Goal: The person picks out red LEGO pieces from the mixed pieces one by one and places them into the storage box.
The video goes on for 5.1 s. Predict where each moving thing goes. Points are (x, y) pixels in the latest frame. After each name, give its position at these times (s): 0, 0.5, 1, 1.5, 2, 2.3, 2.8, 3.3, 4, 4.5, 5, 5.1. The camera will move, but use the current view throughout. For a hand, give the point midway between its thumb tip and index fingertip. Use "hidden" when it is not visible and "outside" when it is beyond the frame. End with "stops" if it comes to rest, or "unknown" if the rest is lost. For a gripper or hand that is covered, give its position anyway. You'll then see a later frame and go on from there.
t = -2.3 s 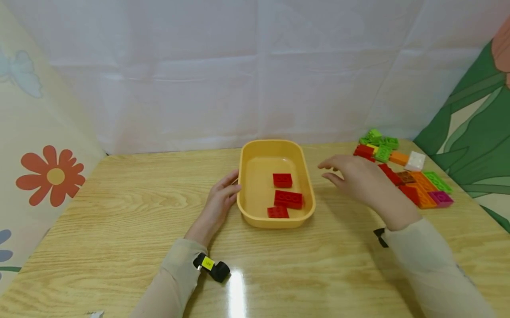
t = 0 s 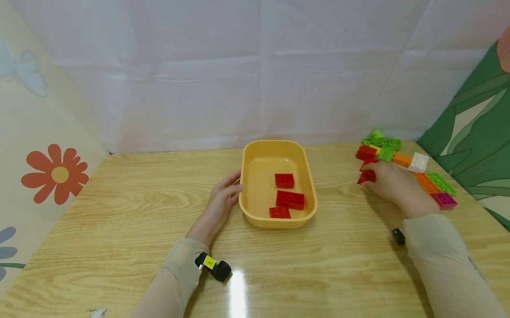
red square LEGO brick: (367, 177) (367, 180) (365, 184) (365, 184) (364, 184) (363, 183) (355, 177) (340, 173) (319, 177) (306, 186) (301, 191) (301, 192)
right hand: (372, 179) (374, 181) (372, 188) (371, 188) (371, 187) (370, 186) (360, 179) (346, 175) (325, 180) (313, 189) (309, 193) (309, 194)

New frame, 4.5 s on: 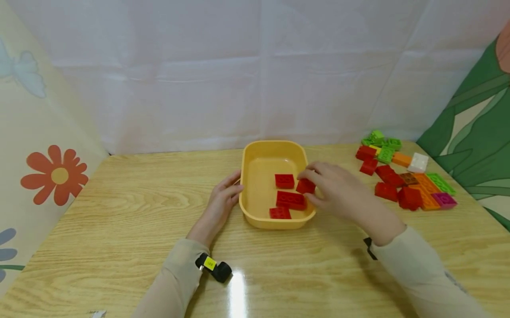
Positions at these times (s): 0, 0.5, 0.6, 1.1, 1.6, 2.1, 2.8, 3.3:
red square LEGO brick: (306, 186) (301, 191) (300, 192) (298, 201) stops
right hand: (313, 189) (309, 194) (308, 195) (308, 198) (308, 198) (308, 195) (325, 182) (352, 180)

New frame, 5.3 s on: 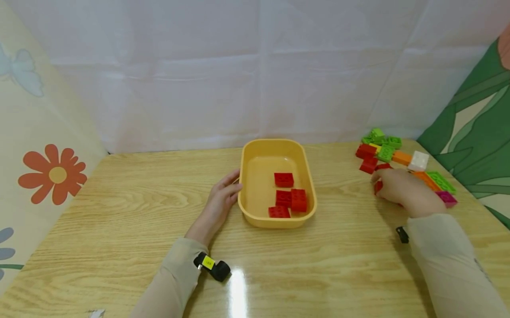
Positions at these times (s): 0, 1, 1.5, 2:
red rectangular LEGO brick: (379, 186) (376, 186) (369, 187) (352, 177)
right hand: (386, 188) (382, 188) (371, 184) (355, 179)

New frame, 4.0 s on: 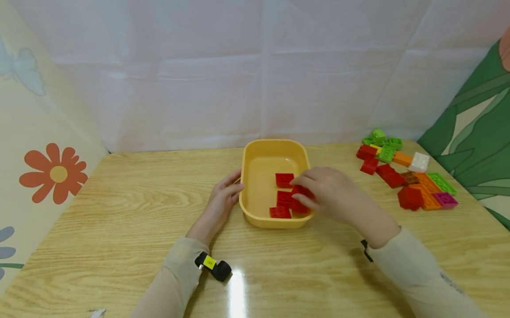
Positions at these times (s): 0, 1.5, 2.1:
red rectangular LEGO brick: (303, 192) (295, 203) (294, 209)
right hand: (305, 193) (299, 205) (299, 204)

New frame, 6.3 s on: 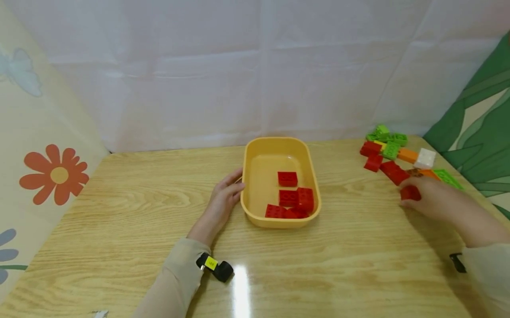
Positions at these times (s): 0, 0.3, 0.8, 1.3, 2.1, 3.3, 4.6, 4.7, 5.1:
tall red LEGO brick: (410, 193) (408, 194) (406, 194) (396, 191) (358, 178) (313, 163) (298, 178) stops
right hand: (410, 196) (410, 198) (406, 197) (396, 195) (361, 181) (317, 166) (302, 181) stops

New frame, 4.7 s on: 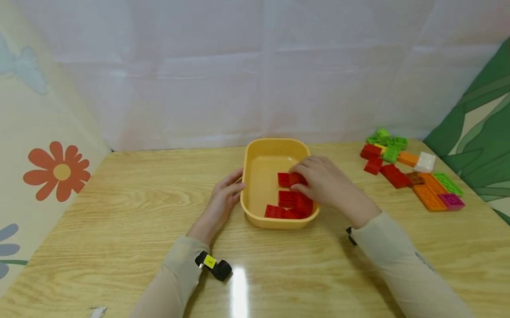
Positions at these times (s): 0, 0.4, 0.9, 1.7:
right hand: (302, 182) (303, 181) (306, 173) (341, 148)

